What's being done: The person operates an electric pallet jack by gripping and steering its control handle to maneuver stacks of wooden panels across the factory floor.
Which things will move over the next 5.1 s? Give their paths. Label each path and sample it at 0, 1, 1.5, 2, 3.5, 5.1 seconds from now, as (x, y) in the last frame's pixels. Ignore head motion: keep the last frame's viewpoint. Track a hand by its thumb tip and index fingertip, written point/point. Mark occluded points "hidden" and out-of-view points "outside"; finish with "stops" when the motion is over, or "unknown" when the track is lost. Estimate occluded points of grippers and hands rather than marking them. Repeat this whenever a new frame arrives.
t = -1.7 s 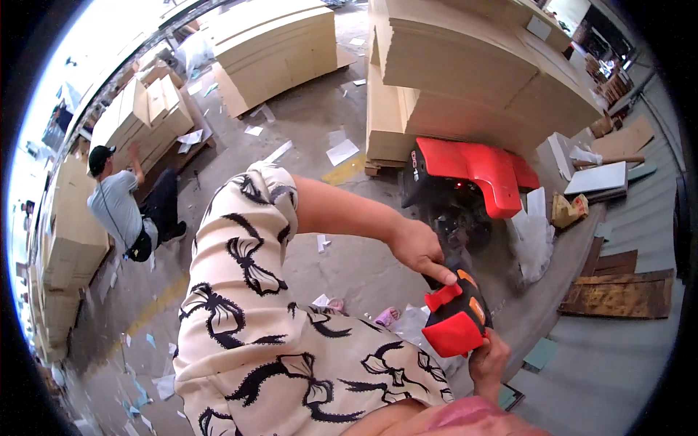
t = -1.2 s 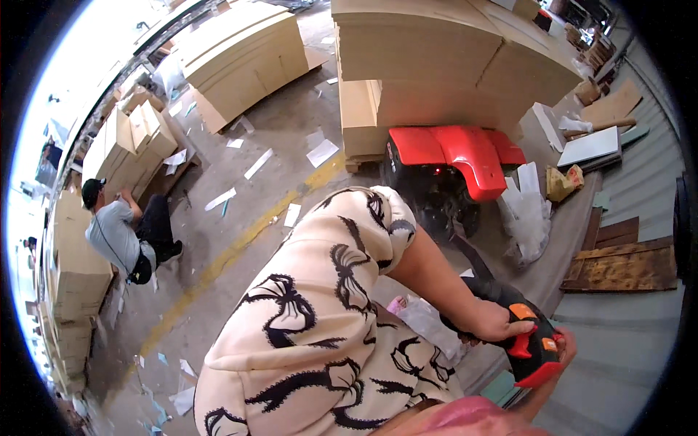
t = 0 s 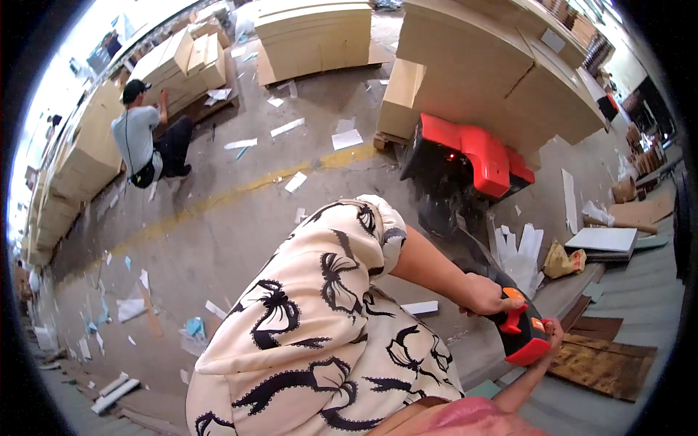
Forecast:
red and black electric pallet jack: (467, 174) (500, 97) (532, 87) (537, 82) (529, 93) (494, 122)
tall stack of wooden panels on a pallet: (485, 76) (502, 36) (532, 41) (537, 40) (530, 45) (502, 63)
left hand: (519, 304)/(475, 313) (520, 186)/(495, 177) (541, 159)/(521, 153) (557, 166)/(540, 161) (557, 188)/(540, 179) (467, 242)/(454, 223)
right hand: (549, 322)/(542, 328) (532, 215)/(538, 211) (553, 177)/(555, 175) (569, 176)/(567, 174) (566, 198)/(564, 194) (494, 274)/(501, 271)

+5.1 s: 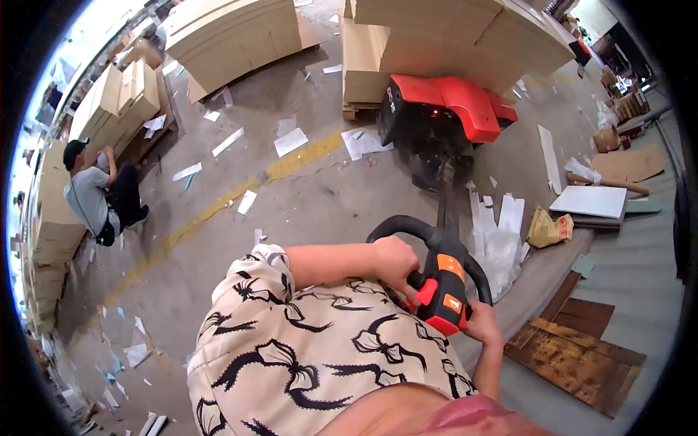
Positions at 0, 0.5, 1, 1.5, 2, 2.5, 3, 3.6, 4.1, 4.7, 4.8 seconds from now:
red and black electric pallet jack: (447, 125) (410, 164) (353, 159) (359, 196) (323, 277) (242, 315) (317, 280) (372, 276) (367, 264) (368, 234) (365, 237)
tall stack of wooden panels on a pallet: (453, 38) (426, 53) (355, 47) (370, 79) (326, 166) (203, 226) (332, 141) (418, 139) (408, 135) (412, 114) (403, 121)
left hand: (411, 302)/(399, 273) (296, 279)/(293, 247) (279, 300)/(289, 270) (289, 344)/(291, 320) (262, 372)/(258, 343) (226, 374)/(222, 339) outside/(335, 433) (451, 433)/(418, 432) (490, 415)/(454, 417) (459, 391)/(434, 380) (439, 383)/(411, 372)
right hand: (451, 318)/(462, 308) (322, 331)/(354, 317) (333, 338)/(351, 329) (337, 369)/(349, 362) (293, 399)/(317, 386) (271, 416)/(294, 407) (457, 430)/(460, 426) (510, 408)/(514, 385) (541, 370)/(540, 356) (517, 338)/(513, 331) (500, 337)/(495, 329)

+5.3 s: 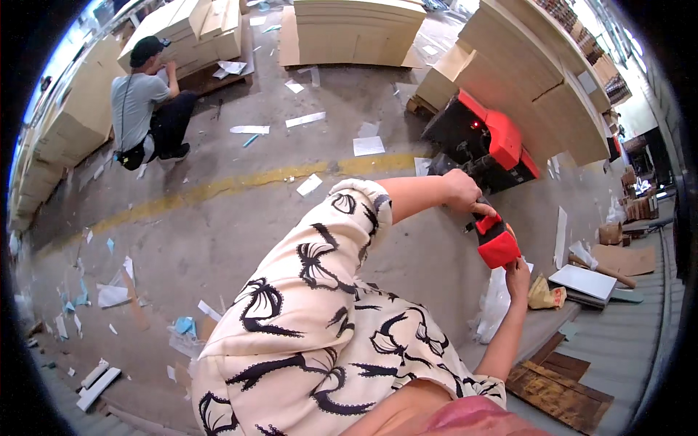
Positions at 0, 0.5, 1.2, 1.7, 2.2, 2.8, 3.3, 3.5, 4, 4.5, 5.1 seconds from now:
red and black electric pallet jack: (485, 147) (491, 141) (519, 148) (540, 189) (539, 185) (544, 164) (550, 168) (555, 174) (549, 171) (547, 143) (535, 116)
tall stack of wooden panels on a pallet: (523, 78) (532, 94) (559, 104) (580, 158) (577, 157) (578, 126) (580, 132) (586, 140) (581, 139) (574, 115) (562, 92)
left hand: (491, 220)/(465, 204) (495, 220)/(470, 207) (459, 210)/(443, 197) (439, 191)/(442, 179) (450, 206)/(446, 194) (468, 205)/(459, 202) (497, 224)/(483, 226) (504, 224)/(491, 227) (488, 186)/(473, 187) (496, 177)/(480, 175) (476, 122)/(471, 112)
right hand: (509, 256)/(508, 258) (505, 247)/(506, 249) (480, 236)/(486, 246) (507, 240)/(501, 237) (516, 244)/(507, 240) (506, 237)/(499, 245) (526, 246)/(526, 253) (530, 244)/(532, 250) (531, 217)/(518, 224) (522, 196)/(516, 200) (514, 139)/(507, 143)

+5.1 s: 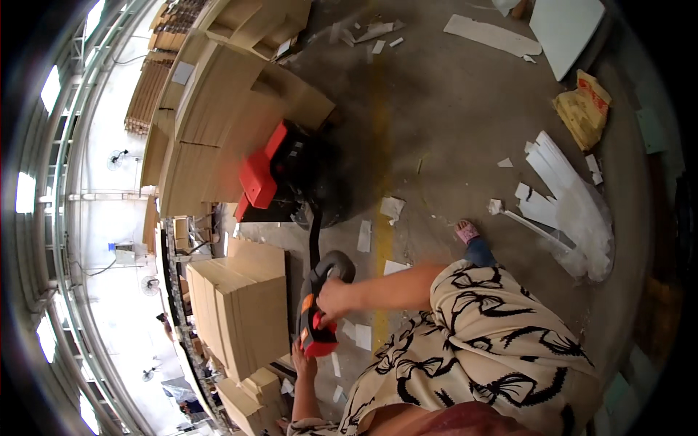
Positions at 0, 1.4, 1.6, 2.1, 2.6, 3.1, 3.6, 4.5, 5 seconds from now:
red and black electric pallet jack: (278, 177) (240, 230) (241, 228) (226, 262) (216, 297) (212, 299) (209, 271) (212, 213) (213, 174)
tall stack of wooden panels on a pallet: (209, 131) (177, 193) (178, 192) (172, 232) (179, 277) (181, 283) (175, 254) (176, 199) (168, 170)
left hand: (313, 346)/(302, 336) (352, 321)/(344, 318) (354, 325)/(345, 320) (300, 359)/(294, 351) (254, 354)/(252, 351) (235, 332)/(236, 327) (225, 304)/(222, 295) (223, 251)/(223, 244) (236, 230)/(238, 229)
right hand: (322, 330)/(333, 306) (377, 290)/(371, 277) (379, 295)/(374, 279) (311, 352)/(326, 330) (264, 365)/(280, 363) (243, 347)/(259, 345) (230, 322)/(246, 317) (224, 265)/(244, 257) (239, 234)/(258, 225)

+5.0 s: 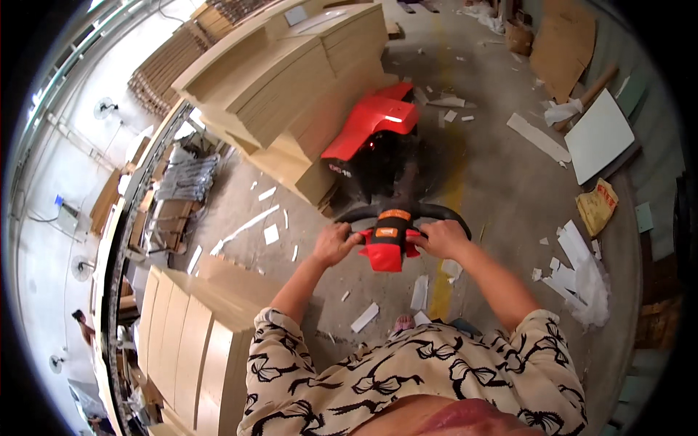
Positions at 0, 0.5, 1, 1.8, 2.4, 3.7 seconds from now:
red and black electric pallet jack: (380, 140) (422, 117) (444, 95) (468, 68) (449, 69) (480, 60)
tall stack of wooden panels on a pallet: (294, 87) (315, 72) (321, 70) (352, 53) (351, 52) (363, 42)
left hand: (360, 237)/(347, 237) (356, 254)/(347, 234) (383, 195)/(377, 203) (523, 128)/(518, 133) (535, 125)/(529, 138) (544, 133)/(539, 136)
right hand: (406, 241)/(425, 238) (425, 253)/(429, 238) (490, 151)/(480, 152) (547, 97)/(535, 104) (551, 91)/(542, 97) (547, 103)/(533, 104)

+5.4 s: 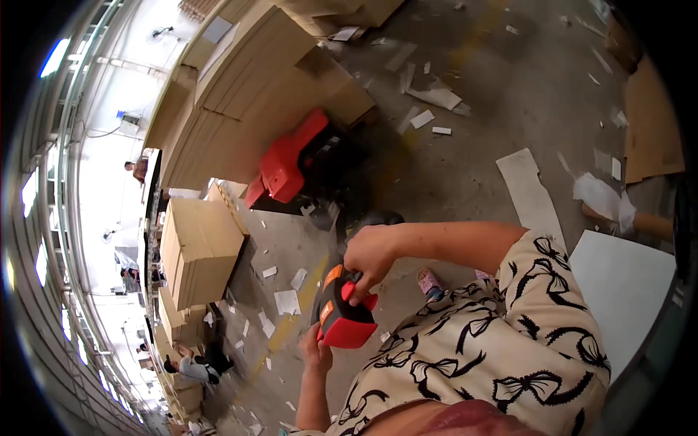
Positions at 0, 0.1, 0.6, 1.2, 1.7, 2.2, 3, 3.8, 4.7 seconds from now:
red and black electric pallet jack: (300, 169) (289, 174) (266, 297) (245, 270) (240, 276) (243, 283) (241, 290) (244, 295) (246, 297)
tall stack of wooden panels on a pallet: (240, 104) (234, 107) (207, 176) stops
left hand: (326, 337)/(323, 324) (330, 333)/(322, 325) (364, 364)/(350, 353) (326, 329)/(326, 330) (314, 353)/(317, 343) (327, 371)/(323, 348) (340, 370)/(329, 347) (320, 378)/(324, 364) (319, 369)/(320, 361)
right hand: (359, 307)/(371, 275) (358, 309)/(368, 276) (404, 307)/(395, 293) (375, 256)/(378, 251) (376, 271)/(384, 268) (386, 285)/(386, 270) (375, 309)/(379, 290) (396, 290)/(400, 283) (396, 295)/(391, 286)

